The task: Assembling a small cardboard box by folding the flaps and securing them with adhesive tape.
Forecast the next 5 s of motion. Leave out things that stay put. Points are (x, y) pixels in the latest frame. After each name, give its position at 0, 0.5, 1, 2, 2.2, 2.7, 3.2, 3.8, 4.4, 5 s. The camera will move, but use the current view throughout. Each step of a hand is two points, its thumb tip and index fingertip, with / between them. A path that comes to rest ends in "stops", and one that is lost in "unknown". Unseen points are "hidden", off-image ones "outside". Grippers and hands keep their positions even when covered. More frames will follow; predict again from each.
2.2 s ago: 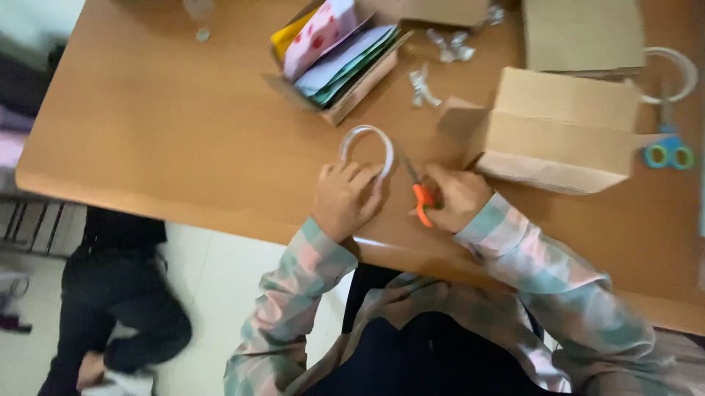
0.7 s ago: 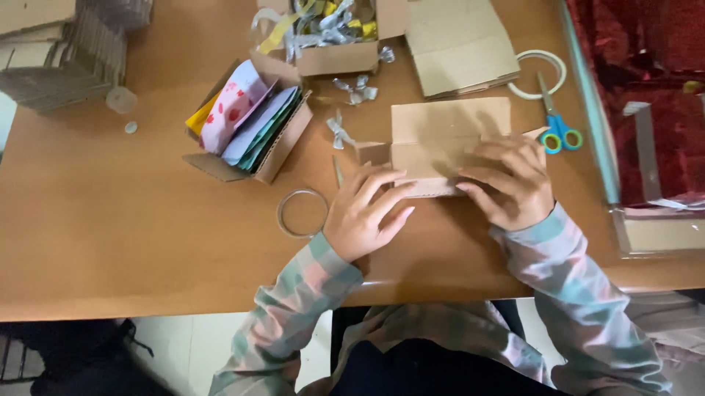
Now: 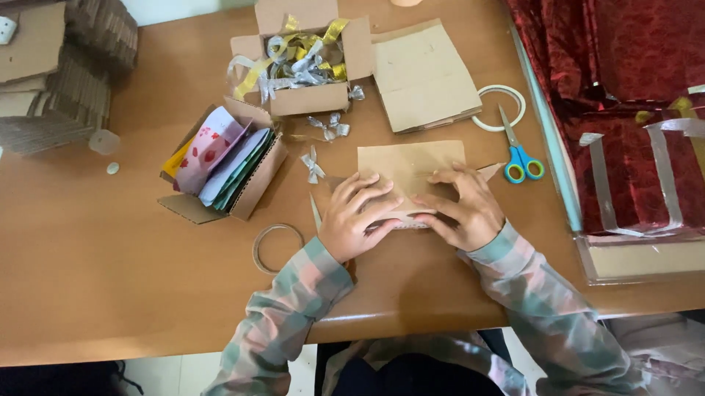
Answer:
small cardboard box: (411, 183) (411, 182) (411, 182) (411, 170) (413, 191) (411, 203) (408, 197) (409, 205) stops
left hand: (403, 218)/(401, 202) (400, 217)/(402, 202) (398, 224)/(395, 197) (384, 216)/(354, 175) (383, 220)/(348, 177) (378, 203)/(355, 177) (378, 198)/(355, 172) (381, 201)/(359, 162) (390, 200)/(392, 195) (388, 199)/(392, 194)
right hand: (419, 216)/(418, 201) (417, 217)/(414, 205) (427, 220)/(427, 198) (447, 215)/(487, 174) (462, 214)/(500, 162) (457, 195)/(467, 159) (443, 190)/(455, 155) (434, 193)/(444, 157) (430, 192)/(410, 197) (430, 201)/(409, 200)

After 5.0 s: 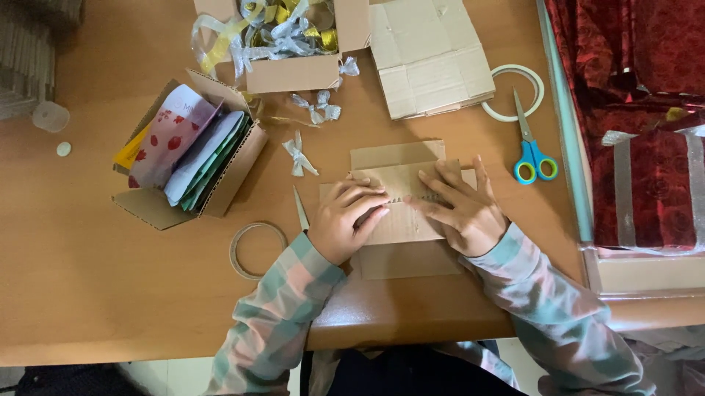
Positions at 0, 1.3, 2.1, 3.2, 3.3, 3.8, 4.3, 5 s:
right hand: (432, 207)/(409, 205) (394, 237)/(409, 193) (398, 214)/(408, 174) (399, 203)/(406, 175) (406, 205)/(409, 177) (414, 190)/(409, 177) (406, 202)/(406, 174) (408, 202)/(410, 167)

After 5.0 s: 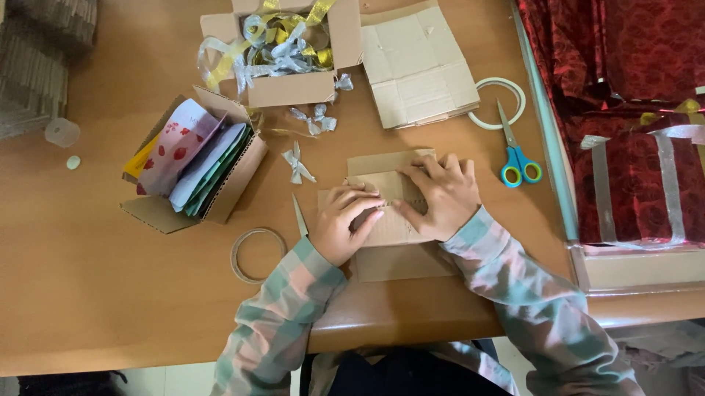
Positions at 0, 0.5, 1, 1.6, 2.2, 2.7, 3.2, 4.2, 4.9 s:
small cardboard box: (399, 209) (402, 209) (396, 214) (364, 227) (382, 216) (385, 218) (394, 210) (386, 217) (398, 215)
left hand: (380, 211)/(382, 203) (380, 221)/(362, 173) (366, 258)/(332, 161) (397, 290)/(387, 164) (415, 260)/(410, 153) (411, 259)/(408, 149) (372, 259)/(327, 137) (351, 262)/(328, 175) (369, 225)/(366, 180)
right hand: (400, 205)/(401, 172) (411, 225)/(411, 170) (421, 256)/(424, 170) (368, 284)/(382, 176) (399, 276)/(407, 171) (401, 270)/(402, 191) (430, 272)/(447, 161) (418, 246)/(417, 168) (419, 247)/(415, 173)

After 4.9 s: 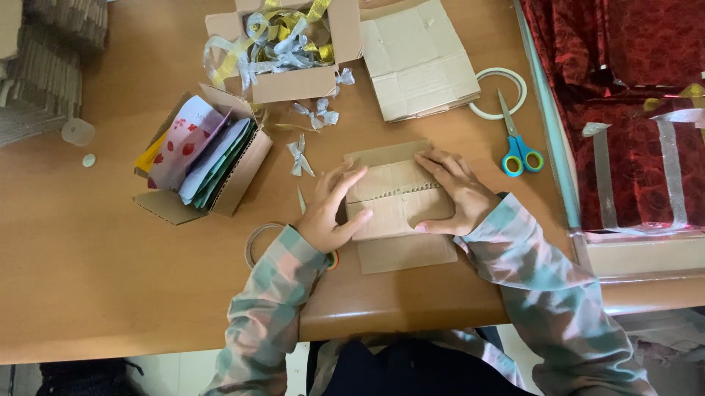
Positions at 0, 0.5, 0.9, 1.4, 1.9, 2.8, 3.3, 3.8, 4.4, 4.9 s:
left hand: (370, 212)/(366, 168) (374, 214)/(381, 180) (373, 209)/(379, 200) (372, 208)/(376, 202) (373, 209)/(376, 200) (376, 209)/(377, 201) (398, 218)/(393, 186) (401, 220)/(393, 179) (399, 219)/(392, 196) (399, 218)/(393, 191)
right hand: (419, 234)/(415, 161) (415, 229)/(399, 202) (411, 228)/(401, 204) (407, 218)/(397, 191) (405, 224)/(396, 197) (405, 232)/(398, 195) (401, 232)/(401, 191) (397, 222)/(399, 177) (405, 224)/(404, 192) (404, 226)/(403, 194)

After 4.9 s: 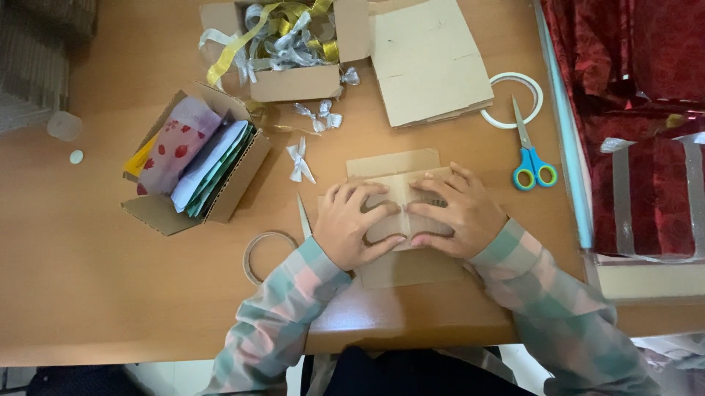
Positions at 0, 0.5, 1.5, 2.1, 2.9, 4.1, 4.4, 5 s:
left hand: (404, 237)/(399, 209) (404, 238)/(399, 209) (404, 238)/(398, 215) (402, 254)/(394, 212) (399, 249)/(397, 210) stops
right hand: (409, 245)/(409, 210) (409, 245)/(408, 209) (412, 249)/(409, 215) (408, 259)/(405, 208) (408, 253)/(407, 222) stops

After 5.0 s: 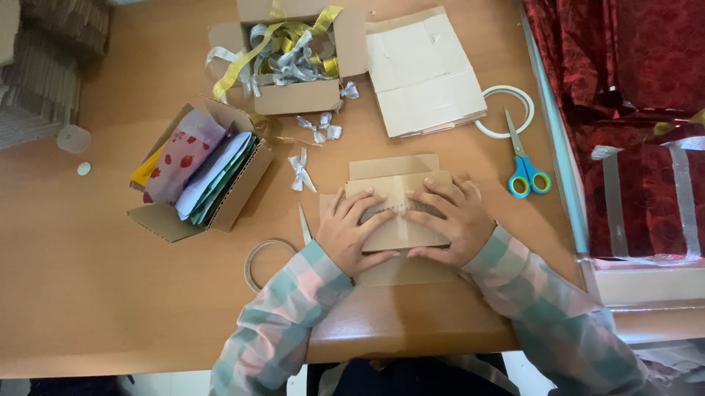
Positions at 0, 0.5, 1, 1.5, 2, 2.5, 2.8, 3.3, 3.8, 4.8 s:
left hand: (398, 253)/(397, 212) (397, 253)/(393, 215) (396, 255)/(392, 216) (394, 255)/(395, 213) (395, 254)/(399, 219) (396, 250)/(400, 231) (400, 249)/(398, 232) (399, 247)/(397, 233) (399, 243)/(395, 234) (394, 220)/(390, 197)
right hand: (406, 258)/(403, 213) (409, 260)/(405, 221) (408, 260)/(404, 221) (408, 261)/(402, 218) (410, 260)/(404, 225) (407, 254)/(409, 232) (406, 248)/(407, 234) (406, 246)/(406, 235) (405, 245)/(408, 232) (404, 223)/(408, 203)

